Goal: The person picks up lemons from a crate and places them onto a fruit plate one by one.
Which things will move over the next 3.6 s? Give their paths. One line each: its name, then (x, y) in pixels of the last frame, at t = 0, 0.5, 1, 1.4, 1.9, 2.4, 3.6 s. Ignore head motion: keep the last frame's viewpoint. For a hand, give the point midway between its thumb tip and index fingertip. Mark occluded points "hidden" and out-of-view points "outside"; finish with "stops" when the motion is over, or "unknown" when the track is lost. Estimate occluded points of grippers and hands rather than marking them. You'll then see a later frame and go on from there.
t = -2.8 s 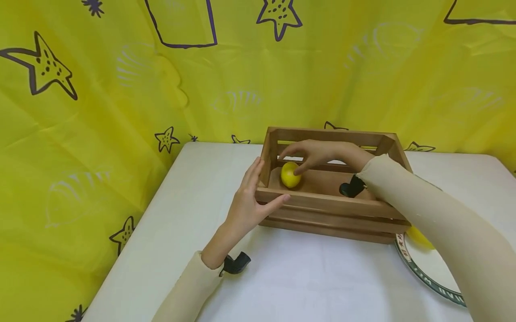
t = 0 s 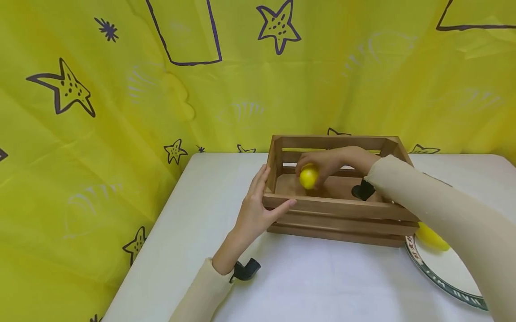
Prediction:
yellow lemon: (309, 177) (315, 170) (330, 164) (348, 164) (371, 164) (409, 167) (475, 216)
right hand: (311, 184) (317, 178) (329, 174) (347, 174) (369, 176) (406, 179) (473, 227)

